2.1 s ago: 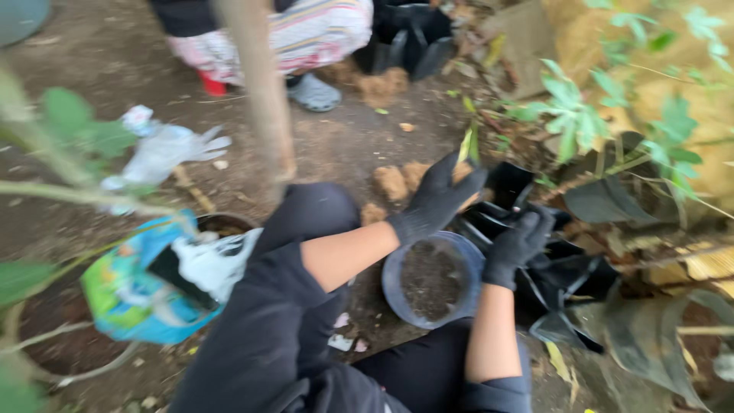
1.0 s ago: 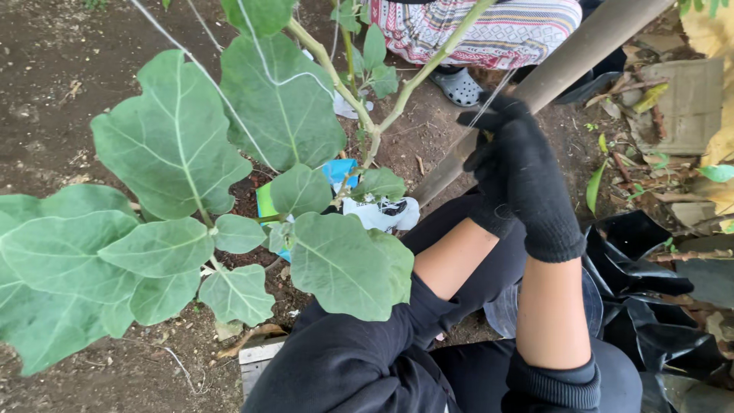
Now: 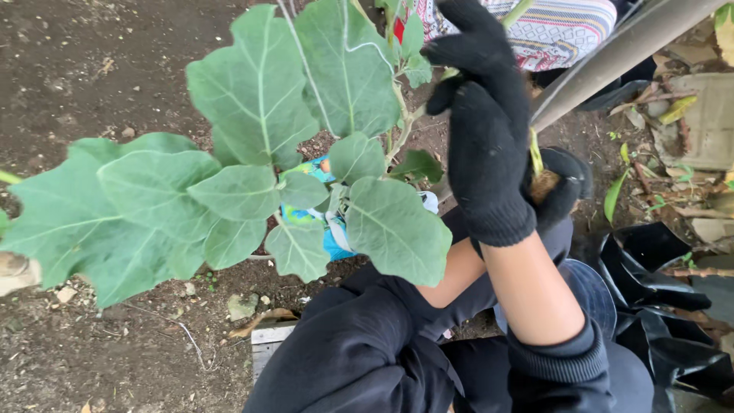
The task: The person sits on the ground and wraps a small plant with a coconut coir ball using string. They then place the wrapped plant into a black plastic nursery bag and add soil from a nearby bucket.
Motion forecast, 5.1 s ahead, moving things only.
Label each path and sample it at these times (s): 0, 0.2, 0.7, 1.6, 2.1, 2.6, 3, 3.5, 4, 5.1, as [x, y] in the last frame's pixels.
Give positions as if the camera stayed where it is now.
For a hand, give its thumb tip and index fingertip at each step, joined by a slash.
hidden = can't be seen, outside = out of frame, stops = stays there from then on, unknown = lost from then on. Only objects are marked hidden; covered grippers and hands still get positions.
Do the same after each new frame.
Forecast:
seedling with coir-wrapped root ball: [542, 184] [517, 174] [578, 206] outside [702, 300] [696, 288] [667, 255] [659, 258] [667, 257] [663, 233]
length of white string: [365, 46] [365, 46] [365, 46] outside [638, 290] [680, 346] [631, 345] [551, 285] [553, 284] [587, 300]
left hand: [500, 145]/[504, 139] [493, 148]/[495, 141] [521, 175]/[521, 163] outside [703, 316]/[722, 307] [702, 303]/[700, 299] [685, 259]/[681, 258] [683, 255]/[681, 256] [681, 273]/[684, 263] [673, 237]/[696, 223]
right hand: [472, 98]/[439, 61] [432, 90]/[418, 36] [442, 86]/[422, 27] outside [690, 321]/outside outside outside [594, 313]/[605, 289] [571, 310]/[579, 298] [603, 301]/[600, 296]

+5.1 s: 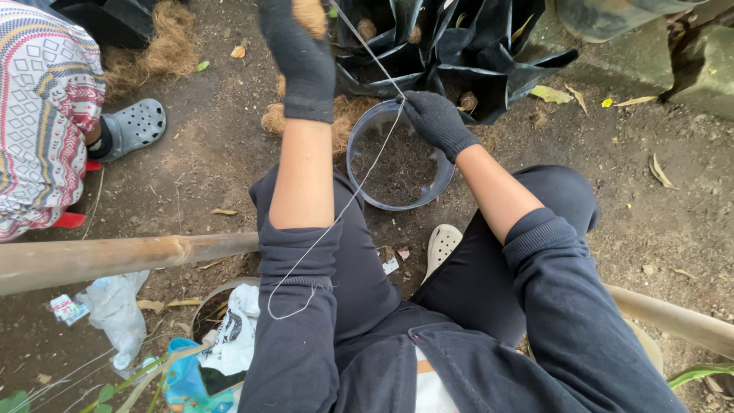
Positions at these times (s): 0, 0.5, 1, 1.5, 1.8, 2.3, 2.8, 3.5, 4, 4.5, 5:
seedling with coir-wrapped root ball: [309, 15] [184, 40] [106, 90] [109, 89] [237, 52] [308, 47] [309, 55] [287, 59] [321, 59] [381, 56] [389, 59]
length of white string: [390, 132] [415, 108] [390, 68] [254, 110] [269, 51] [335, 48] [332, 54] [313, 59] [344, 60] [396, 59] [402, 61]
left hand: outside [134, 19]/[149, 5] [23, 75]/[45, 55] [43, 64]/[63, 55] [204, 36]/[217, 33] [328, 55]/[296, 26] [326, 57]/[296, 41] [306, 56]/[273, 36] [333, 65]/[301, 44] [377, 70]/[357, 54] [389, 60]/[375, 55]
right hand: [400, 102]/[398, 96] [432, 87]/[428, 80] [612, 64]/[602, 66] [725, 41]/[704, 49] [495, 98]/[492, 89] [507, 72]/[487, 90] [493, 110]/[495, 96] [489, 117]/[483, 81] [468, 112]/[467, 79] [490, 121]/[465, 90] [478, 97]/[472, 68]

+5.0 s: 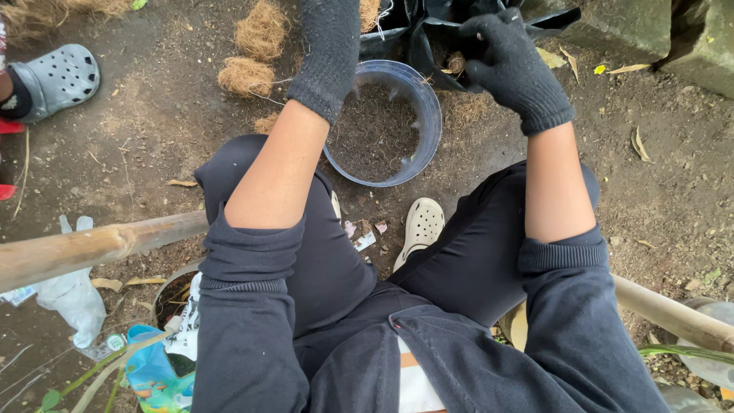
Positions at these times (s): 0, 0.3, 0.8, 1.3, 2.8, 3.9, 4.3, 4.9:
seedling with coir-wrapped root ball: [368, 13] [402, 76] [360, 71] [368, 56] [191, 6] [392, 24] [406, 40] [415, 44]
length of white string: [384, 16] [408, 112] [367, 107] [429, 47] [471, 31] [473, 77] [434, 86] hidden
left hand: [368, 15]/[351, 6] [416, 54]/[430, 57] [375, 38]/[392, 43] [385, 27]/[398, 27] outside outside [391, 6]/[414, 13] [414, 17]/outside
right hand: [472, 68]/[468, 32] [434, 91]/[432, 28] [397, 106]/[383, 90] [445, 60]/[441, 46] outside [373, 115]/[368, 113] [440, 30]/[434, 41] [437, 71]/[429, 74]

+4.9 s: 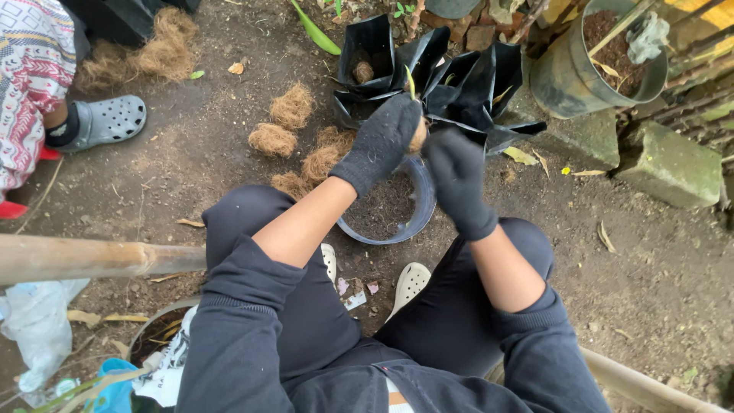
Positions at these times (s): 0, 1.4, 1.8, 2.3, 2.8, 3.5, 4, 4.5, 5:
seedling with coir-wrapped root ball: [415, 130] [417, 151] [403, 125] [414, 135] [458, 197] [447, 199] [415, 201] [414, 157] [439, 160]
length of white string: hidden [439, 136] [394, 147] [438, 132] [473, 220] [421, 245] [433, 220] hidden hidden
left hand: [416, 111]/[418, 93] [416, 143]/[429, 122] [395, 110]/[402, 107] [416, 125]/[418, 119] [479, 197]/[486, 183] [434, 209]/[449, 181] [399, 190]/[420, 167] [430, 151]/[430, 135] [432, 164]/[442, 140]
right hand: [432, 148]/[426, 150] [458, 119]/[451, 128] [395, 179]/[394, 180] [454, 125]/[447, 130] [500, 224]/[492, 223] [402, 322]/[404, 311] [434, 202]/[444, 194] [447, 156]/[443, 160] [466, 141]/[460, 142]

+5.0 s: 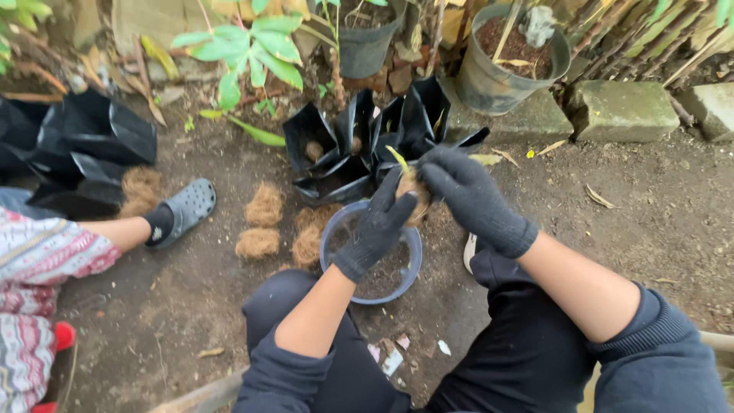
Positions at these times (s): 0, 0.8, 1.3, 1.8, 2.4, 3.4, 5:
seedling with coir-wrapped root ball: [413, 195] [387, 181] [401, 178] [391, 183] [395, 182] [367, 168] [381, 149]
left hand: [409, 200]/[409, 176] [390, 181]/[393, 163] [400, 179]/[404, 162] [375, 187]/[382, 156] [394, 180]/[399, 157] [368, 160]/[366, 150] [398, 150]/[384, 121]
right hand: [426, 172]/[422, 174] [417, 196]/[411, 188] [423, 181]/[425, 180] [416, 185]/[418, 186] [415, 193]/[414, 192] [374, 197]/[371, 153] [378, 143]/[378, 140]

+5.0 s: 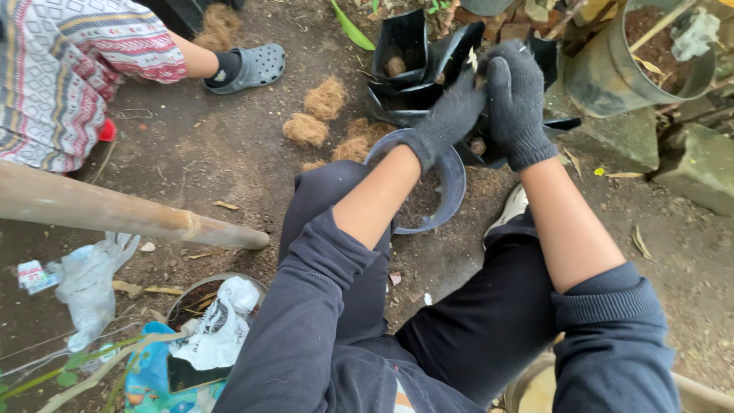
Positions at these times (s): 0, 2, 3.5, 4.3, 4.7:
left hand: [493, 89]/[493, 55] [322, 216]/[283, 191] [323, 197]/[309, 163] stops
right hand: [491, 62]/[487, 62] [343, 150]/[344, 129] [312, 147]/[311, 140] [319, 136]/[323, 120] [307, 143]/[296, 133]

